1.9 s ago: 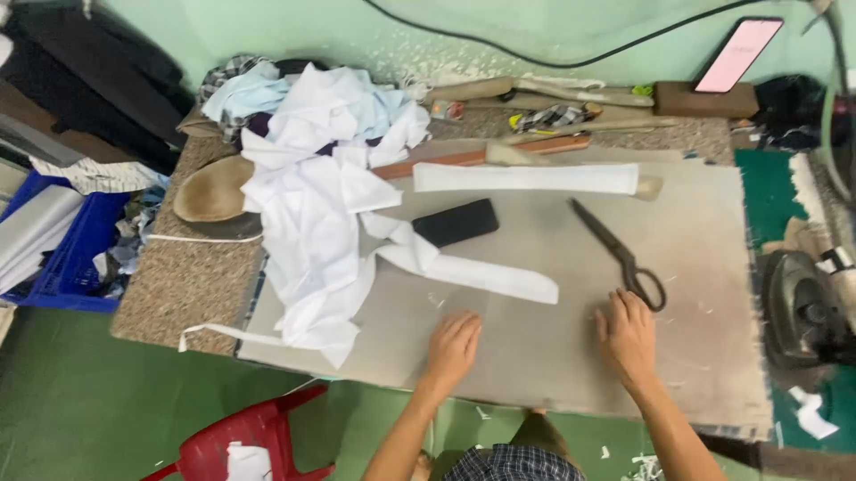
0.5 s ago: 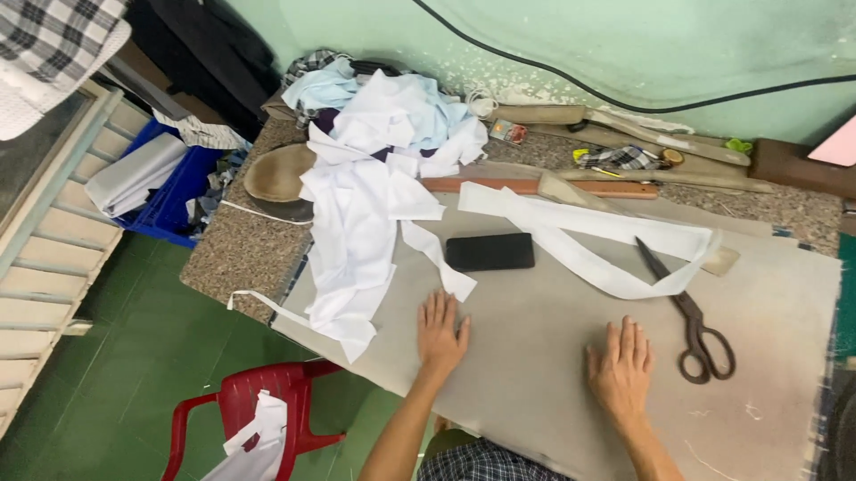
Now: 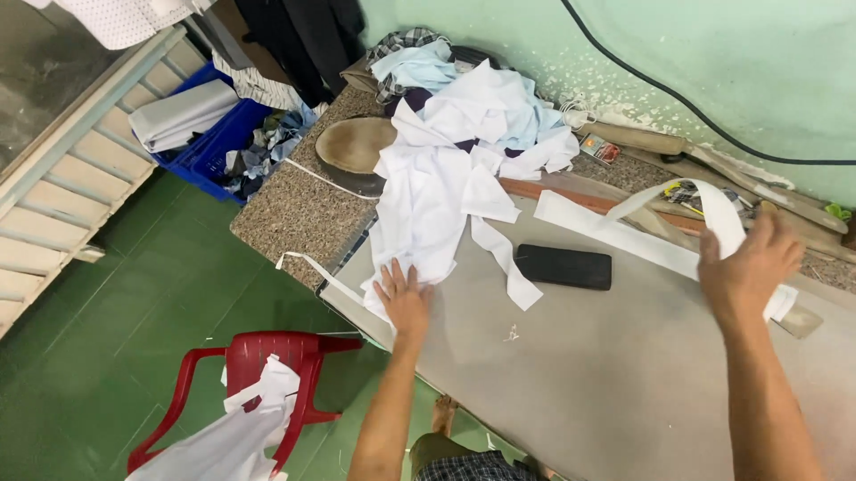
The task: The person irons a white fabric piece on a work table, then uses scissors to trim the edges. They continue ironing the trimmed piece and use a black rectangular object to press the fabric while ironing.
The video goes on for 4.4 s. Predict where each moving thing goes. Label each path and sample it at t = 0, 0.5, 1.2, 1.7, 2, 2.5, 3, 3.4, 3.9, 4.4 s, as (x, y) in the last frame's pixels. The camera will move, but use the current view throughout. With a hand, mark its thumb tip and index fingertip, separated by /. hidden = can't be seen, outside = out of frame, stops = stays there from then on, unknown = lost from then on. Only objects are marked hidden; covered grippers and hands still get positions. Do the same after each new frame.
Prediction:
white shaped fabric panel: (475, 107) (475, 107) (475, 107) (475, 107) (482, 105) (596, 371) (636, 367) (738, 433) (687, 338) (645, 417)
large crumpled white cloth: (417, 227) (675, 403) (492, 330) (422, 250) (427, 256) (406, 162) (516, 73) stops
long white fabric band with rounded ends: (709, 200) (693, 210) stops
right hand: (700, 237)/(755, 213) (780, 384)/(763, 360) (480, 348)/(478, 304) (492, 140)/(502, 128) (518, 148)/(525, 148) (653, 477)/(672, 468) (670, 431)/(663, 424) (795, 467)/(792, 449) outside outside

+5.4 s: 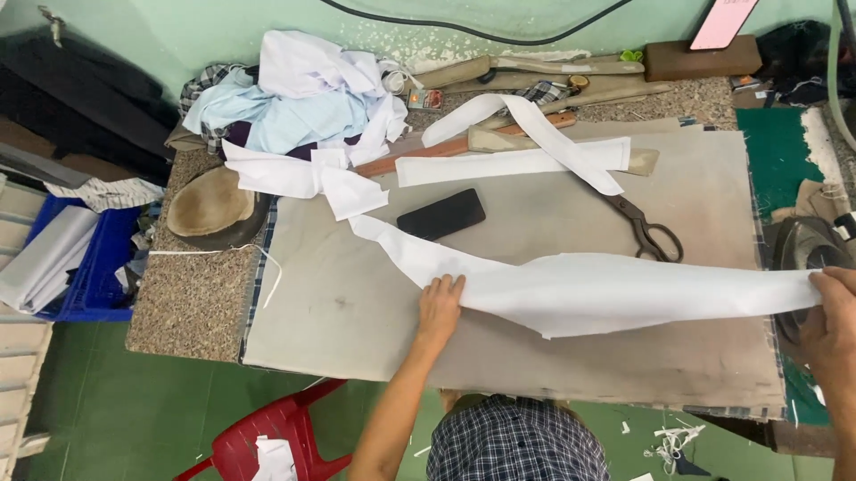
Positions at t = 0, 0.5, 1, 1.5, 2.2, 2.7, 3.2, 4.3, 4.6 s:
white shaped fabric panel: (575, 293) (557, 263) (521, 288) (509, 312) (517, 294) (512, 308) (519, 313) (516, 302) (511, 300)
left hand: (448, 301)/(460, 278) (339, 251)/(342, 239) (325, 311)/(325, 302) (359, 319)/(349, 302) (384, 276)/(360, 260) (379, 318)/(357, 289) (413, 304)/(408, 295) (370, 290)/(344, 275) (407, 310)/(385, 287)
right hand: (810, 300)/(816, 276) (791, 271)/(783, 261) (710, 325)/(692, 320) (652, 339)/(676, 318) (622, 307)/(655, 284) (551, 391)/(555, 349) (526, 365)/(528, 364) (535, 338)/(537, 308) (504, 352)/(512, 352)

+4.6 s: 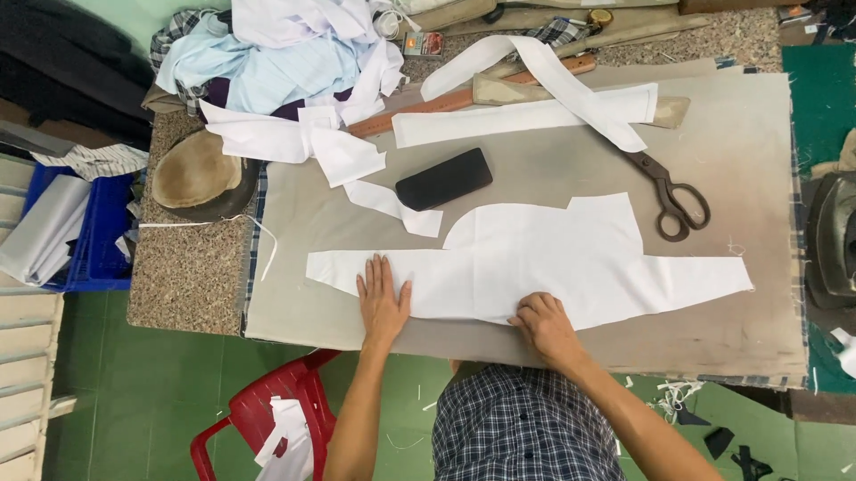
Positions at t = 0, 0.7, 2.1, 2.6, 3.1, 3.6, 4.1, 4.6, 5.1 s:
metal steam iron with hose: (835, 240) (835, 240) outside (617, 290) (382, 267) (334, 258) (349, 268) (467, 293) (584, 283)
left hand: (408, 282)/(385, 259) (398, 283)/(371, 262) (696, 298)/(663, 253) (520, 264)/(493, 235) (281, 292)/(250, 293) (273, 294)/(241, 297) (285, 290)/(252, 285) (381, 270)/(358, 248) (379, 270)/(357, 249)
right hand: (510, 323)/(518, 323) (786, 306)/(817, 286) outside (602, 290)/(612, 262) (348, 273)/(368, 251) (296, 261)/(317, 238) (305, 264)/(331, 251) (433, 280)/(459, 280) (566, 258)/(596, 269)

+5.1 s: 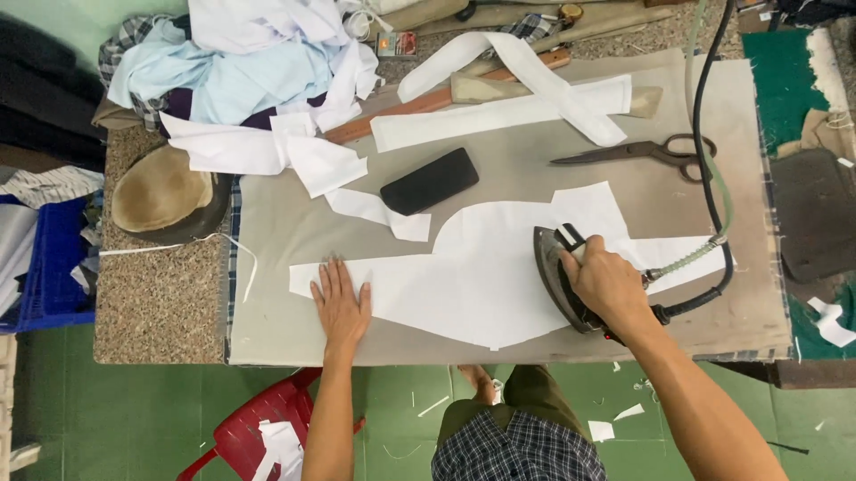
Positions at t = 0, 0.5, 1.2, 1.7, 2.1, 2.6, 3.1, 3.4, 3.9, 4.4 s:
black rectangular pressing block: (429, 182) (428, 158) (418, 154) (418, 154) (418, 154) (418, 154) (427, 157) (439, 185) (525, 266) (678, 245)
metal steam iron with hose: (578, 278) (606, 263) (483, 277) (332, 281) (298, 282) (368, 283) (524, 246) (580, 248) (671, 254) (778, 308)
left hand: (368, 283)/(341, 262) (450, 177)/(422, 154) (307, 219)/(298, 213) unknown
right hand: (561, 256)/(590, 264) (589, 256)/(619, 255) (454, 298)/(467, 277) (320, 286)/(338, 258) (279, 283)/(299, 260) (332, 291)/(355, 279) (494, 227)/(516, 234) (556, 224)/(576, 233) (656, 227)/(676, 243) (799, 279)/(814, 296)

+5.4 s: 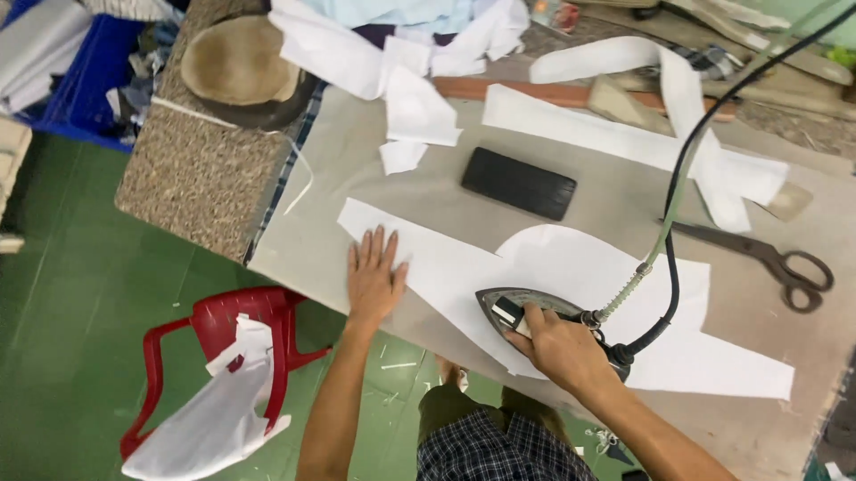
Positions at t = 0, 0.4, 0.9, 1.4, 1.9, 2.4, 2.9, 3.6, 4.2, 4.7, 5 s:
black rectangular pressing block: (519, 183) (519, 183) (519, 183) (519, 183) (519, 183) (523, 184) (325, 216) (282, 249) (435, 277) (554, 281) (665, 343)
metal steam iron with hose: (542, 327) (443, 286) (379, 248) (427, 269) (508, 305) (520, 314) (469, 291) (361, 231) (528, 318) (655, 340) (756, 380)
left hand: (410, 263)/(399, 234) (361, 244)/(350, 216) (352, 245)/(325, 216) (366, 252)/(355, 220) (363, 250)/(347, 217) (500, 204)/(534, 171) (342, 254)/(309, 205) (286, 267)/(278, 239) (433, 299)/(459, 280) (559, 305)/(573, 273) (671, 366)/(673, 326)
right hand: (514, 337)/(529, 307) (426, 291)/(450, 272) (365, 244)/(390, 230) (406, 251)/(436, 254) (490, 280)/(516, 293) (497, 290)/(516, 280) (437, 286)/(466, 278) (331, 220)/(358, 218) (518, 289)/(537, 309) (653, 314)/(671, 337) (760, 355)/(777, 377)

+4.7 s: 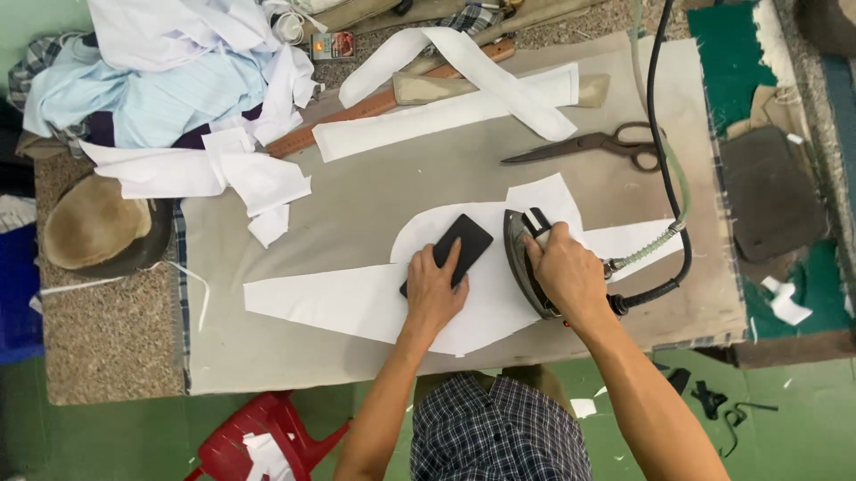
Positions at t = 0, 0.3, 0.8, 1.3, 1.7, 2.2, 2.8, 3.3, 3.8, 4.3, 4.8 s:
black rectangular pressing block: (447, 258) (559, 259) (631, 259) (327, 289) (309, 286) (311, 283) (257, 306) (281, 310) (575, 241) (719, 203) (714, 208)
metal steam iron with hose: (542, 262) (644, 248) (739, 285) (498, 278) (418, 251) (565, 232) (401, 321) (481, 326) (724, 258) (801, 205) (809, 204)
left hand: (466, 275)/(459, 242) (579, 275)/(562, 241) (645, 283)/(645, 240) (347, 291)/(330, 271) (330, 287)/(310, 273) (333, 283)/(312, 271) (278, 305)/(254, 294) (302, 313)/(282, 294) (588, 270)/(587, 238) (756, 246)/(724, 202) (544, 289)/(512, 266)
right hand: (526, 241)/(555, 252) (630, 227)/(659, 237) (758, 250)/(770, 256) (482, 279)/(487, 249) (389, 244)/(416, 240) (548, 211)/(581, 213) (378, 342)/(390, 316) (466, 363)/(474, 337) (710, 235)/(732, 240) (795, 213)/(835, 187) (605, 150)/(605, 131)

